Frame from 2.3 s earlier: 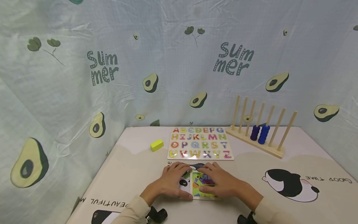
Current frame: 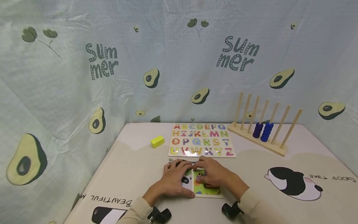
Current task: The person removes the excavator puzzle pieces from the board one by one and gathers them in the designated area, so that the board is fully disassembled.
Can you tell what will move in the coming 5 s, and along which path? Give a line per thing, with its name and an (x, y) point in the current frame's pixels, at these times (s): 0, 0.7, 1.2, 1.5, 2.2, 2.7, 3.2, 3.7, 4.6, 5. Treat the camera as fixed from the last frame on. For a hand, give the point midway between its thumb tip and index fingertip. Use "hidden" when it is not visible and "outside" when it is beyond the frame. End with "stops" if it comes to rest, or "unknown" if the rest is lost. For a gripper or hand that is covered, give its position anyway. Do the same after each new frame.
green corner puzzle piece with excavator arm: (198, 174) (198, 174) (198, 174) (198, 172) (198, 171) (210, 164) (222, 166) stops
right hand: (192, 175) (195, 175) (194, 175) (193, 174) (193, 170) (205, 161) (219, 162) (220, 163) (211, 164) (198, 174)

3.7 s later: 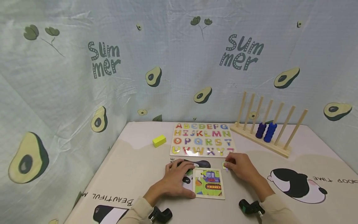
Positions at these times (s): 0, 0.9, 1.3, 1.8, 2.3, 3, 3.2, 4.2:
puzzle piece with blue cab window: (208, 174) (208, 174) (208, 174) (207, 174) (207, 173) (209, 171) (214, 171) (236, 166)
right hand: (222, 163) (213, 164) (200, 174) (199, 177) (199, 174) (204, 169) (209, 167) (234, 163)

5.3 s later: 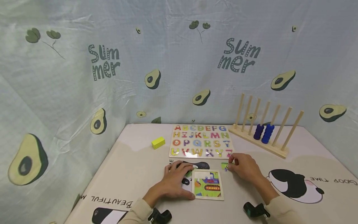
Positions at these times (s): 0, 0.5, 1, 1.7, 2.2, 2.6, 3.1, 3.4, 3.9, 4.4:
green corner puzzle piece with cab edge: (215, 175) (215, 175) (215, 175) (216, 174) (219, 169) (234, 164) (246, 164) (246, 166) (245, 167) hidden
right hand: (226, 165) (210, 175) (209, 180) (209, 179) (212, 169) (228, 162) (241, 162) (242, 165) (243, 165) (233, 164)

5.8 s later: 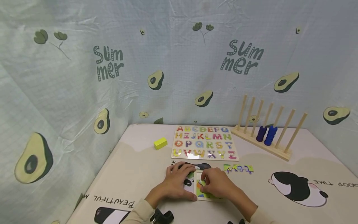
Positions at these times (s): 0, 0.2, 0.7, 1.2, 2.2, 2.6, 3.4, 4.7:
puzzle piece with orange excavator bucket: (200, 185) (200, 185) (201, 184) (202, 183) (220, 175) (228, 176) (228, 176) hidden
right hand: (198, 186) (198, 186) (198, 187) (200, 186) (219, 171) (227, 172) (229, 176) (205, 185)

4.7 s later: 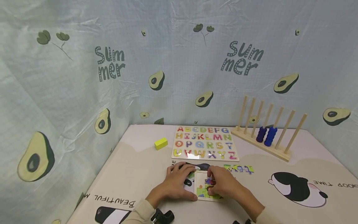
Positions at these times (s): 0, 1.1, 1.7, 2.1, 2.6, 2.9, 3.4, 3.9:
puzzle piece with excavator body: (210, 183) (228, 173) (240, 176) (240, 177) (240, 177) (239, 177) (238, 177) hidden
right hand: (205, 185) (224, 170) (236, 173) (237, 175) (239, 178) (238, 177) (236, 177) (218, 179)

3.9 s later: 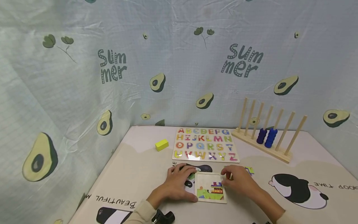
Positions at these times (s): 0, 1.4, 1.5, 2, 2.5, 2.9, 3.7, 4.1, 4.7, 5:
puzzle piece with excavator rear and track: (218, 186) (219, 185) (220, 185) (233, 178) (251, 178) (252, 179) (251, 179) (249, 179) (253, 179) (253, 179)
right hand: (219, 180) (213, 188) (214, 187) (229, 179) (246, 177) (250, 178) (251, 180) (246, 178) (216, 181) (205, 186)

